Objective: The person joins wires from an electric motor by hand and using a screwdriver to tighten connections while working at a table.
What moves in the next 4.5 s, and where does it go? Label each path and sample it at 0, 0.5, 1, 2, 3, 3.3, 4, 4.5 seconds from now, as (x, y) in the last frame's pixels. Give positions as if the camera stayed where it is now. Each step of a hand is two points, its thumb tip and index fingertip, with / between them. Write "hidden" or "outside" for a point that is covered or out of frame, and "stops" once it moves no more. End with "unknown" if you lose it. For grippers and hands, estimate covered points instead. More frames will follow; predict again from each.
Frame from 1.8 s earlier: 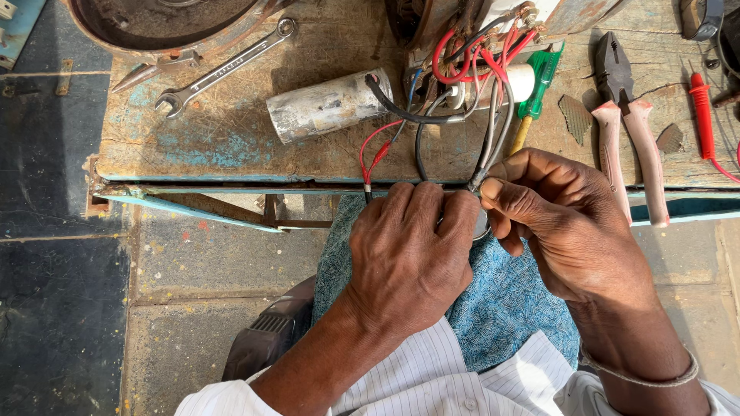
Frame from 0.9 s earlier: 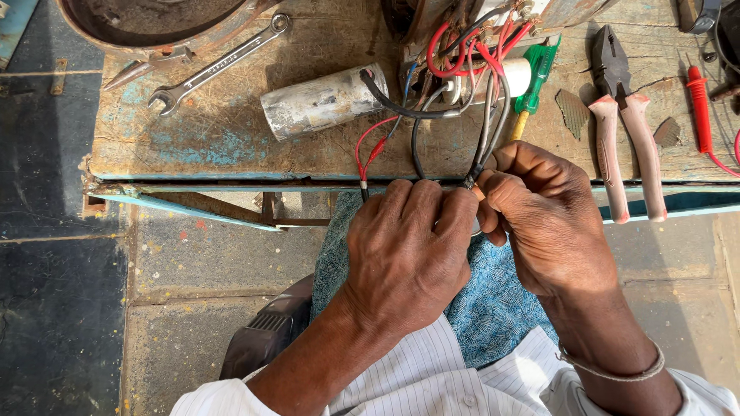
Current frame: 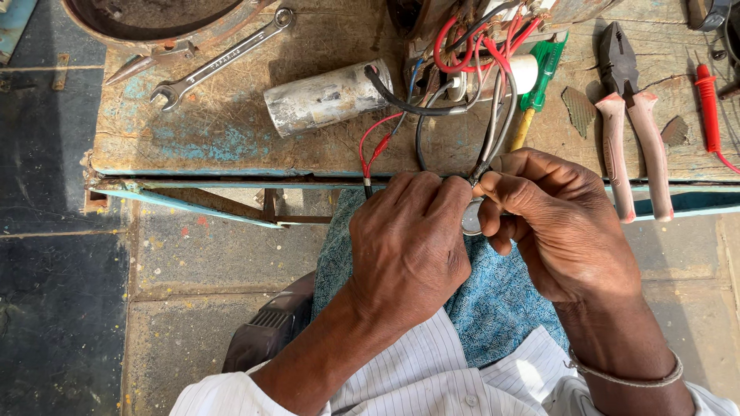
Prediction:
bundle of red and grey motor wires: (484, 157) (483, 161) (485, 165) (497, 162) (503, 159) (513, 158) (495, 169) (503, 169)
strip of black insulating tape: (474, 178) (473, 180) (469, 192) (482, 190) (498, 225) (511, 219) (491, 198) (488, 213)
left hand: (453, 208)/(459, 200) (447, 213)/(459, 199) (469, 204)/(457, 202) (467, 198)/(477, 217) (485, 227)/(471, 237) (506, 182)/(509, 186) (493, 248)/(488, 246) (510, 253)/(496, 231)
right hand: (497, 177)/(487, 184) (494, 178)/(488, 182) (490, 183)/(495, 186) (502, 181)/(488, 182) (512, 210)/(492, 203) (531, 215)/(497, 212) (473, 219)/(476, 204) (520, 193)/(507, 206)

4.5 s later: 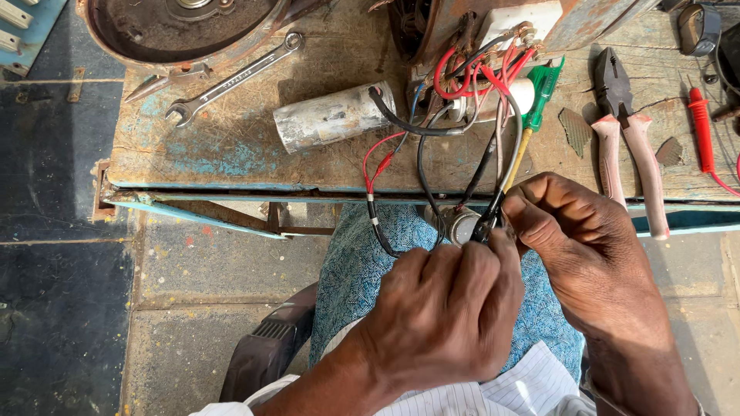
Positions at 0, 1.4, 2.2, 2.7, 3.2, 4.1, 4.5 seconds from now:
bundle of red and grey motor wires: (498, 185) (490, 179) (479, 181) (488, 192) (496, 188) (478, 191) (482, 192)
strip of black insulating tape: (484, 225) (493, 228) (481, 209) (480, 222) (482, 228) (489, 239) (480, 236)
left hand: (505, 263)/(492, 241) (466, 211)/(474, 206) (477, 224)/(461, 235) (490, 266)/(467, 286) (499, 261)/(475, 232) (476, 236)/(469, 233) (476, 240)/(463, 250)
right hand: (514, 208)/(502, 220) (491, 225)/(462, 236) (480, 242)/(480, 232) (496, 245)/(488, 238) (507, 234)/(493, 232) (466, 265)/(453, 269) (522, 251)/(471, 264)

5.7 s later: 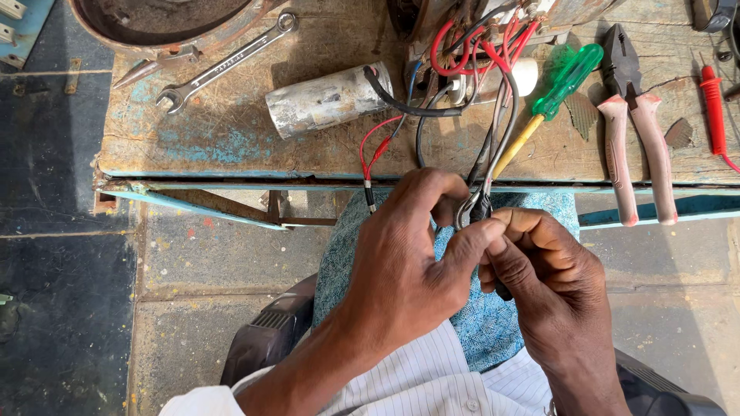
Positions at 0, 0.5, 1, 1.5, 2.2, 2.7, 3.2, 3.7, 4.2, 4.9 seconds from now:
strip of black insulating tape: (479, 210) (474, 244) (482, 233) (478, 226) (491, 206) (487, 203) (491, 211) (486, 231) (484, 218) (487, 226)
left hand: (495, 236)/(467, 215) (483, 211)/(515, 208) (471, 213)/(460, 226) (479, 278)/(466, 287) (525, 228)/(483, 222) (487, 207)/(503, 205) (484, 207)/(517, 203) (482, 216)/(473, 227) (490, 237)/(466, 253) (506, 287)/(486, 295)
right hand: (493, 242)/(483, 227) (471, 253)/(479, 243) (487, 250)/(467, 250) (466, 256)/(466, 251) (499, 240)/(489, 238) (490, 230)/(499, 227) (490, 243)/(489, 243) (500, 250)/(484, 239) (478, 244)/(479, 233) (499, 256)/(489, 246)

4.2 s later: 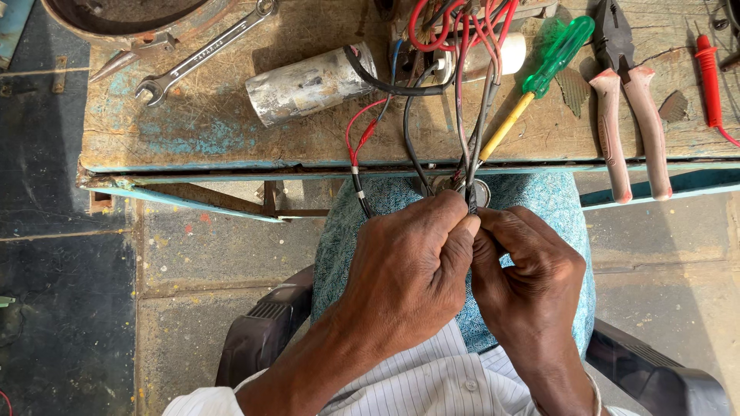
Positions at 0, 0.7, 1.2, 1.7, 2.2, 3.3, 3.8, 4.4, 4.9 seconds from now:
bundle of red and grey motor wires: (471, 164) (480, 164) (482, 155) (468, 157) (457, 160) (480, 167) (482, 162) (462, 172) (475, 169)
strip of black insulating tape: (471, 201) (474, 209) (477, 190) (457, 220) (451, 218) (474, 225) (474, 211) (469, 219) (464, 226)
left hand: (475, 221)/(452, 238) (494, 271)/(474, 280) (479, 206)/(491, 185) (460, 203)/(472, 208) (455, 205)/(439, 215) (481, 266)/(453, 229) (473, 224)/(493, 200) (453, 240)/(446, 239) (469, 290)/(459, 290)
right hand: (467, 229)/(468, 217) (488, 240)/(479, 230) (481, 231)/(478, 234) (450, 253)/(447, 266) (455, 243)/(439, 231) (479, 243)/(465, 231) (444, 247)/(432, 246) (474, 238)/(449, 238) (483, 237)/(459, 229)

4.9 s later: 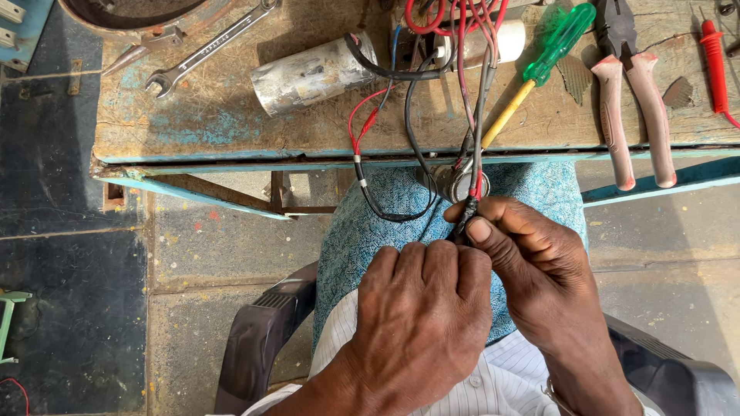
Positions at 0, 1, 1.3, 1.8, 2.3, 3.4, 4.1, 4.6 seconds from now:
bundle of red and grey motor wires: (475, 162) (476, 157) (459, 166) (472, 209) (473, 226) (483, 189) (480, 180) (468, 137)
strip of black insulating tape: (466, 217) (430, 305) (431, 313) (431, 354) hidden (456, 354) (451, 371) (514, 394)
left hand: (471, 279)/(460, 279) (472, 207)/(482, 218) (461, 223)/(464, 222) (456, 269)/(468, 247) (465, 291)/(454, 290) (485, 211)/(493, 221) (483, 181)/(495, 201) (485, 151)/(492, 174)
right hand: (485, 229)/(461, 222) (449, 262)/(435, 267) (452, 264)/(438, 271) (465, 301)/(452, 280) (457, 299)/(466, 298) (477, 274)/(464, 271) (482, 310)/(459, 302) (500, 332)/(477, 316)

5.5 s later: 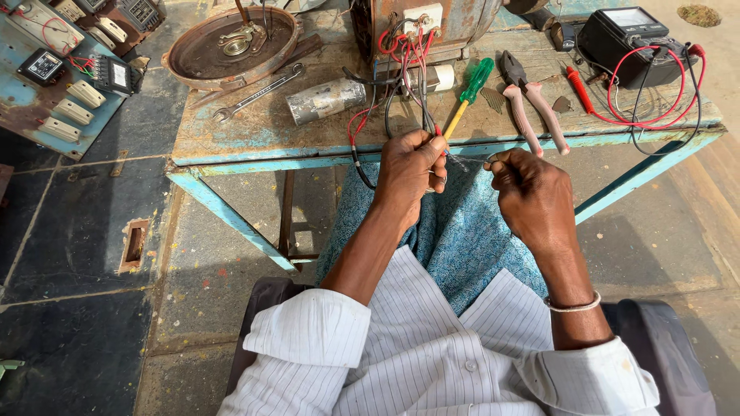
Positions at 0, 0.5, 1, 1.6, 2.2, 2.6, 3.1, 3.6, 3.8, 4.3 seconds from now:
strip of black insulating tape: (474, 161) (504, 245) (472, 224) (469, 198) (461, 173) (455, 156) (429, 161) (433, 218) (441, 234) (425, 225)
left hand: (443, 137)/(445, 151) (451, 152)/(447, 149) (447, 147)/(447, 147) (452, 150)/(455, 149) (449, 146)/(460, 146) (449, 154)/(454, 154) (440, 165)/(437, 166) (444, 168)/(442, 174) (451, 168)/(445, 172) (439, 142)/(434, 155)
right hand: (498, 162)/(493, 167) (476, 183)/(471, 200) (496, 141)/(480, 154) (511, 124)/(502, 122) (461, 157)/(471, 171) (454, 166)/(448, 182) (448, 170)/(456, 165) (446, 172)/(457, 165) (445, 179)/(458, 152) (443, 171)/(448, 158)

